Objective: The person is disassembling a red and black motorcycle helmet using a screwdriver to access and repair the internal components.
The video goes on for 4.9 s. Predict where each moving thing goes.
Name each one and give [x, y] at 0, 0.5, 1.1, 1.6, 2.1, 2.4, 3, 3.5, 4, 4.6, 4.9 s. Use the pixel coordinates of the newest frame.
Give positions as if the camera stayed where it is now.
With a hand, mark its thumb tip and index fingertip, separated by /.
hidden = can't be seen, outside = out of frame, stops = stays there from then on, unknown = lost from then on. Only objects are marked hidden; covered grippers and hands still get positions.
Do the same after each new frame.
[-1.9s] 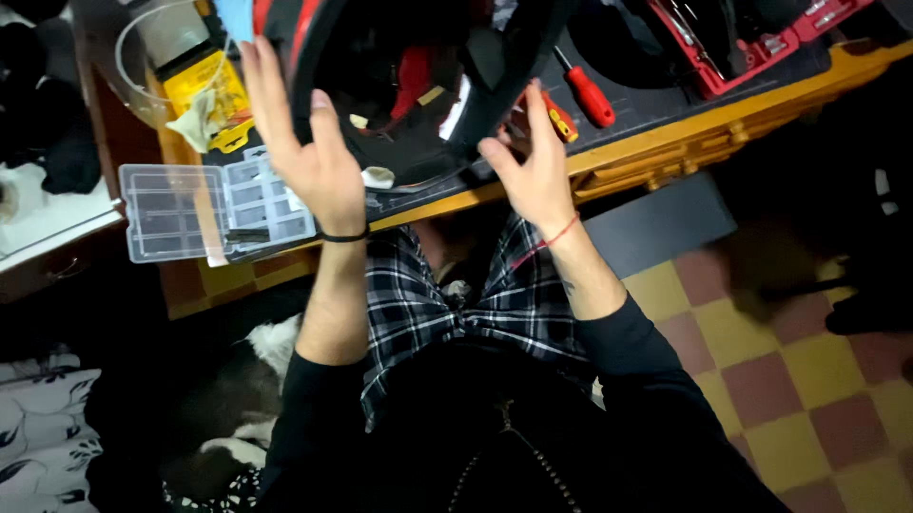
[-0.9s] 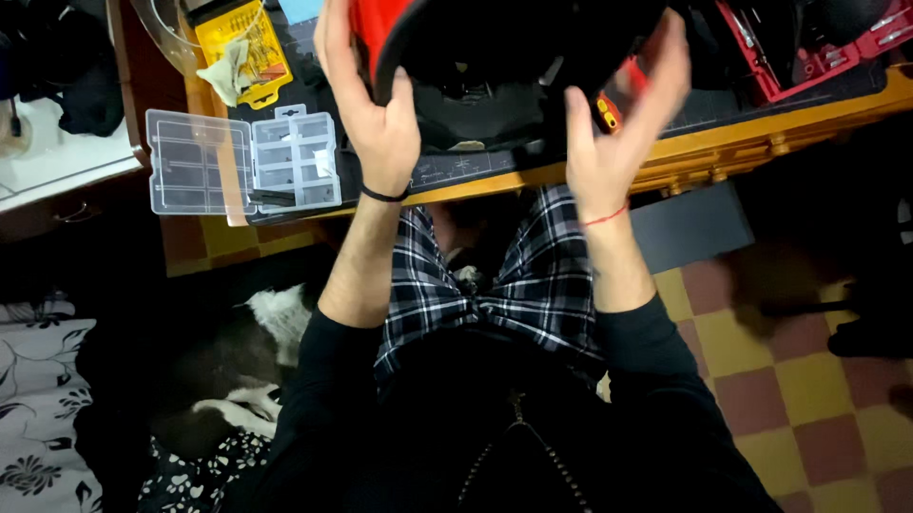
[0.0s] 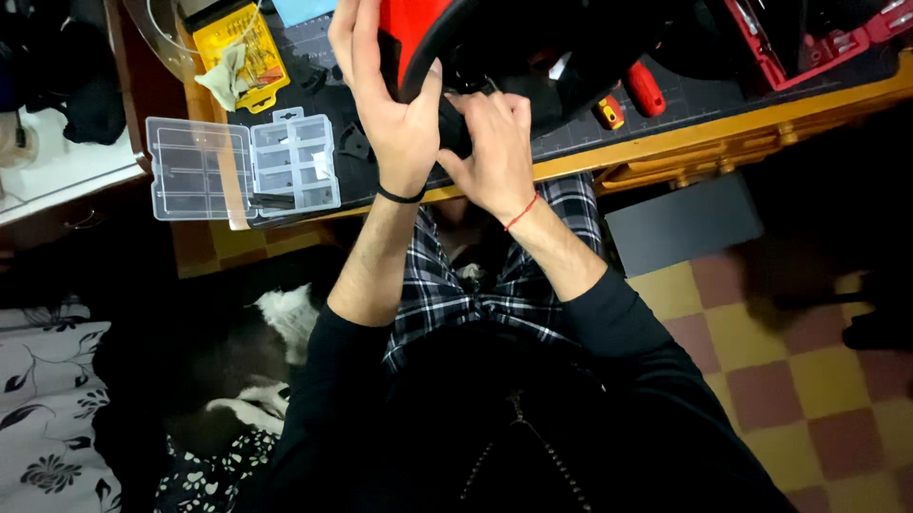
red and black motorcycle helmet: [514, 57] [475, 63] [438, 69] [445, 64] [475, 61] [505, 71] [493, 61] [509, 68] [569, 73] [560, 68] [539, 60]
left hand: [426, 54]/outside [375, 61]/outside [343, 66]/[296, 27] [401, 131]/[312, 44] [443, 147]/[337, 52] [476, 161]/[388, 61] [449, 145]/[366, 46] [449, 133]/[372, 39] [505, 88]/[434, 4] [480, 69]/outside [435, 54]/outside
right hand: [436, 152]/[448, 101] [537, 136]/[582, 118] [533, 156]/[587, 59] [521, 121]/[578, 51] [589, 115]/[614, 62] [635, 86]/[647, 36] [565, 128]/[638, 46] [472, 185]/[479, 100] [468, 166]/[487, 124] [450, 155]/[486, 126] [445, 182]/[466, 107]

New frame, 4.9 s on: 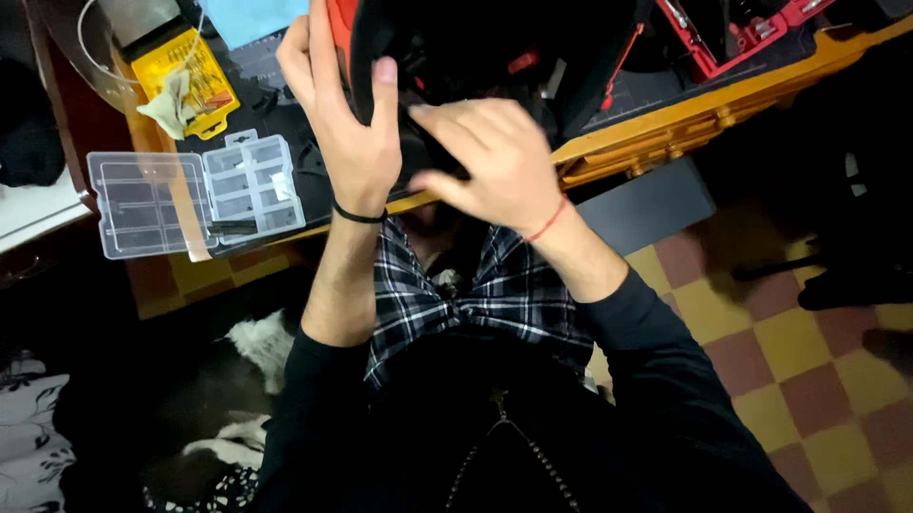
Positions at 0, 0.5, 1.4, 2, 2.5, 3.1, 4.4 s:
red and black motorcycle helmet: [485, 60] [429, 61] [396, 65] [395, 64] [414, 65] [457, 68] [464, 67]
left hand: [382, 61]/outside [323, 48]/outside [390, 137]/[261, 52] [387, 142]/[266, 67] [334, 112]/[276, 53] [389, 100]/[307, 23] [366, 118]/[275, 80]
right hand: [406, 187]/[419, 111] [508, 112]/[589, 9] [450, 115]/outside [473, 123]/outside [500, 89]/outside [538, 98]/[548, 49] [521, 121]/[537, 87]

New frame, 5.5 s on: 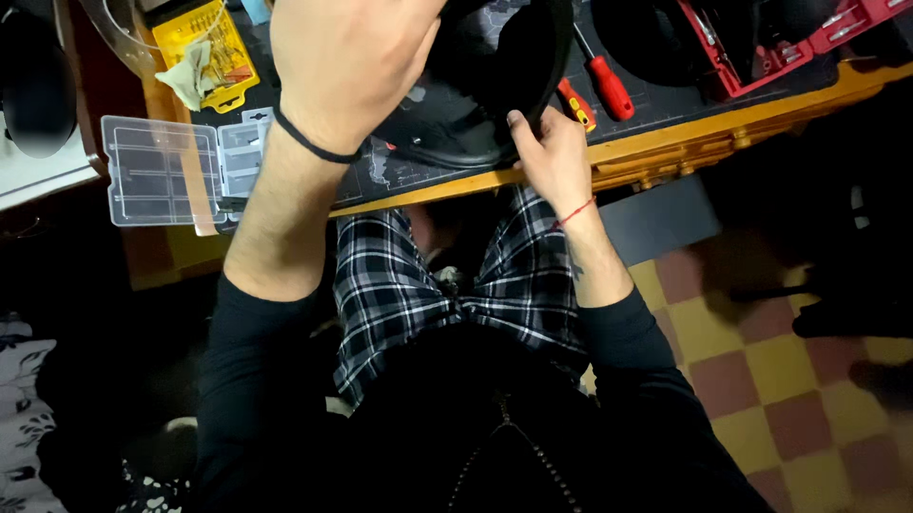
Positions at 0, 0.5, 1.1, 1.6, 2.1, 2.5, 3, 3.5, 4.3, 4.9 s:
red and black motorcycle helmet: [464, 64] [456, 62] [444, 70] [445, 65] [435, 62] [455, 59] [471, 51] [473, 48] [456, 56] [456, 56]
small red and yellow screwdriver: [573, 103] [573, 103] [573, 103] [573, 103] [573, 103] [573, 103] [587, 111] [581, 104] [606, 104] [469, 171]
right hand: [518, 118]/[517, 139] [494, 113]/[509, 141] [477, 135]/[504, 179] [480, 116]/[444, 59] [542, 124]/[526, 135] [567, 117]/[547, 119] [576, 124]/[580, 80] [572, 116]/[580, 90] [608, 125]/[616, 106] [479, 178]/[472, 157]

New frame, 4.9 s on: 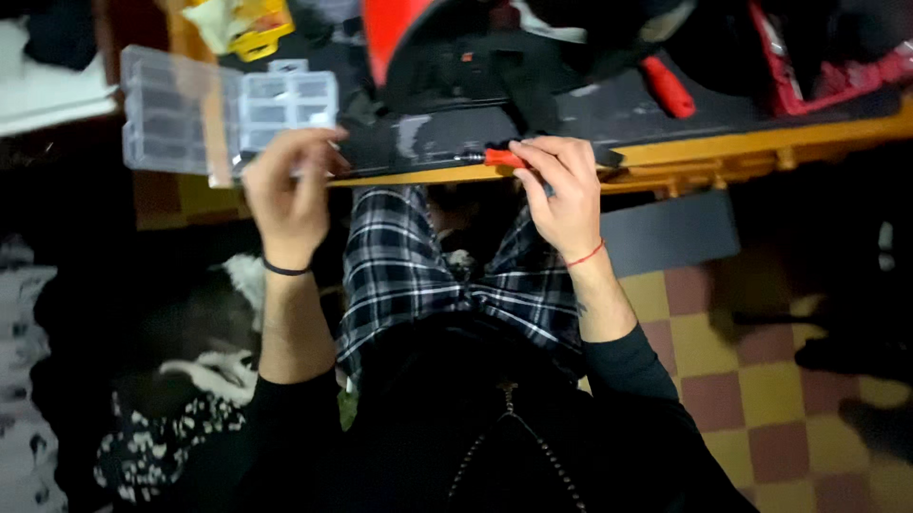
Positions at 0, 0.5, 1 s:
small red and yellow screwdriver: [506, 158] [432, 139] [427, 139]
left hand: [321, 142]/[337, 134] [260, 168]/[253, 148] [253, 119]/[257, 114]
right hand: [515, 167]/[512, 144] [476, 161]/[476, 141] [474, 166]/[476, 150]

